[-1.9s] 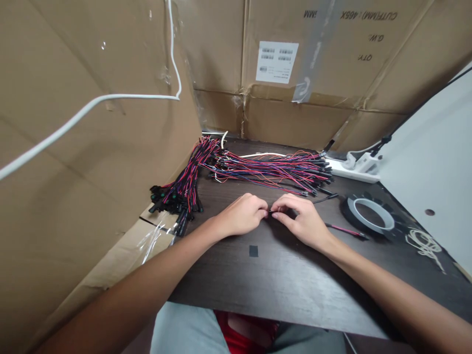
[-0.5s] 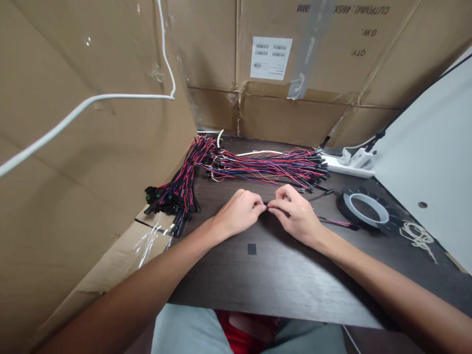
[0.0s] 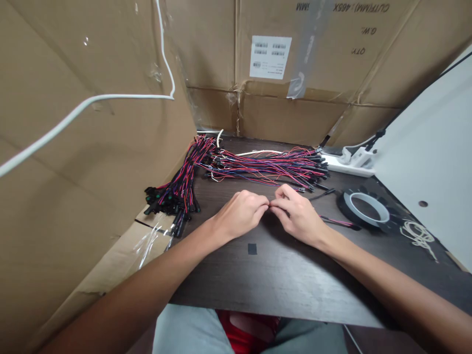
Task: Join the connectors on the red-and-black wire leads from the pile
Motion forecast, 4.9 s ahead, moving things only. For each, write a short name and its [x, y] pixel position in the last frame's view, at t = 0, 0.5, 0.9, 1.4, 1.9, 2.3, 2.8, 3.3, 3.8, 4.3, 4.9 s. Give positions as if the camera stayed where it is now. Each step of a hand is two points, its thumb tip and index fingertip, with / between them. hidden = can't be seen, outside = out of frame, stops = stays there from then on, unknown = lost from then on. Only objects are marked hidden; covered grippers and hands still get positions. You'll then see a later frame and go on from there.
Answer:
red-and-black wire lead: [283, 209] [279, 213] [279, 213] [275, 217] [273, 214] [278, 209] [279, 211] [280, 212] [286, 206] [283, 205] [275, 207]
small piece of black tape: [269, 205] [268, 217] [267, 214] [265, 219] [264, 219] [264, 211] [267, 212] [270, 212] [275, 206] [278, 204] [277, 213]
left hand: [265, 206]/[267, 213] [264, 212]/[262, 221] [263, 212]/[264, 221] [261, 215]/[262, 226] [258, 219]/[259, 223] [263, 215]/[257, 216] [265, 215]/[262, 216] [263, 210]/[260, 210] [268, 207]/[267, 204] [262, 203]/[263, 211] [260, 208]/[262, 216]
right hand: [273, 207]/[270, 211] [279, 218]/[269, 216] [271, 211]/[272, 216] [270, 215]/[273, 221] [275, 221]/[269, 225] [275, 219]/[270, 219] [279, 212]/[269, 206] [277, 213]/[282, 223] [275, 212]/[275, 213] [281, 204]/[275, 207] [281, 218]/[275, 219]

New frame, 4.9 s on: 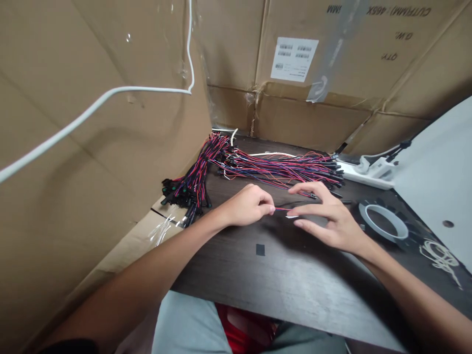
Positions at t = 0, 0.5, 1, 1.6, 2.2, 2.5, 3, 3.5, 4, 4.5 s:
small piece of black tape: [291, 215] hidden hidden hidden [284, 208] stops
left hand: [273, 208]/[273, 217] [278, 217]/[280, 225] [274, 217]/[273, 223] [273, 212]/[272, 215] [280, 207]/[278, 210] [279, 207]/[277, 209] [280, 212]/[277, 209] [278, 209]/[275, 213] [278, 210]/[275, 214] [276, 206]/[282, 212]
right hand: [295, 220]/[288, 221] [281, 229]/[279, 235] [283, 229]/[282, 235] [284, 222]/[283, 227] [286, 210]/[285, 214] [287, 209]/[287, 214] [289, 208]/[286, 213] [286, 207]/[282, 209] stops

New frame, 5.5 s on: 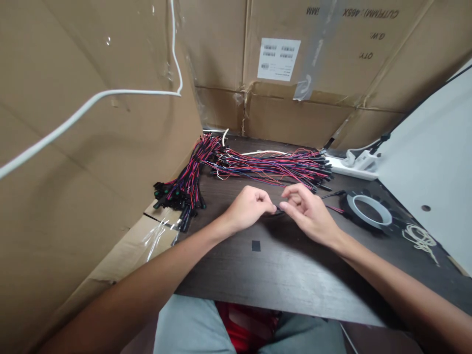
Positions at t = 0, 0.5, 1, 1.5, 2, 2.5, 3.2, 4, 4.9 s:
red-and-black wire lead: [282, 206] [282, 206] [280, 213] [282, 209] [282, 207] [279, 201] stops
small piece of black tape: [278, 208] [275, 213] [273, 217] [277, 210] hidden hidden hidden hidden hidden
left hand: [277, 209]/[272, 215] [274, 205]/[274, 203] [273, 213]/[265, 222] [277, 214]/[273, 215] [269, 209]/[272, 213] [257, 195]/[261, 195] [247, 199]/[245, 201] [244, 185]/[246, 192] [246, 190]/[246, 195]
right hand: [280, 206]/[281, 202] [277, 208]/[276, 210] [278, 219]/[274, 215] [279, 209]/[282, 215] [277, 209]/[275, 213] [296, 201]/[295, 208] [305, 204]/[309, 209] [307, 206]/[317, 212] [310, 203]/[314, 207]

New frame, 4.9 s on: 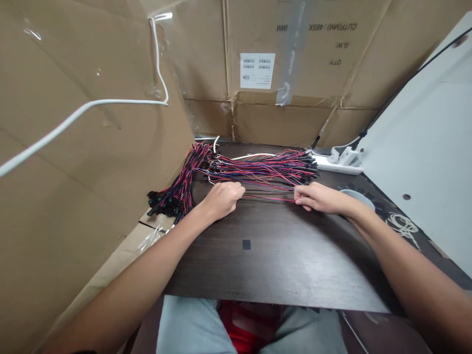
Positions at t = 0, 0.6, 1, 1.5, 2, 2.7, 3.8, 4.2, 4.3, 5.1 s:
red-and-black wire lead: [268, 199] [262, 193] [261, 196] [258, 189] [237, 193] [182, 180] hidden hidden hidden hidden
red-and-black wire lead: hidden hidden hidden hidden hidden hidden [245, 183] [245, 196] [247, 199] [258, 197]
left hand: [236, 193]/[237, 199] [237, 191]/[235, 193] [235, 193]/[235, 195] [233, 185]/[242, 185] [213, 165]/[216, 156] [236, 197]/[240, 195] [192, 154]/[191, 150] [190, 153]/[189, 151] [194, 155]/[193, 152] [209, 170]/[205, 168]
right hand: [296, 201]/[300, 205] [289, 198]/[290, 202] [286, 200]/[283, 200] [266, 197]/[266, 199] [217, 185]/[228, 193] [189, 158]/[188, 160] [250, 189]/[254, 187] [252, 200]/[243, 190] [253, 201]/[247, 196] [262, 193]/[262, 193]

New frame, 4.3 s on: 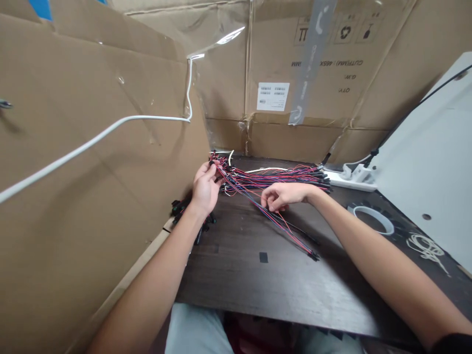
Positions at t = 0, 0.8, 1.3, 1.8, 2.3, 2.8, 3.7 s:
red-and-black wire lead: [265, 209] [275, 208] [277, 213] [281, 200] [284, 200] [279, 207] [276, 215]
left hand: [218, 167]/[218, 165] [230, 181]/[226, 179] [235, 180]/[232, 175] [242, 188]/[238, 180] [245, 191]/[242, 176] [238, 186]/[235, 177] [230, 192]/[232, 184]
right hand: [271, 212]/[265, 207] [278, 205]/[279, 204] [267, 210]/[268, 208] [276, 202]/[272, 201] [277, 201]/[274, 198] [270, 210]/[271, 205] [310, 214]/[309, 214]

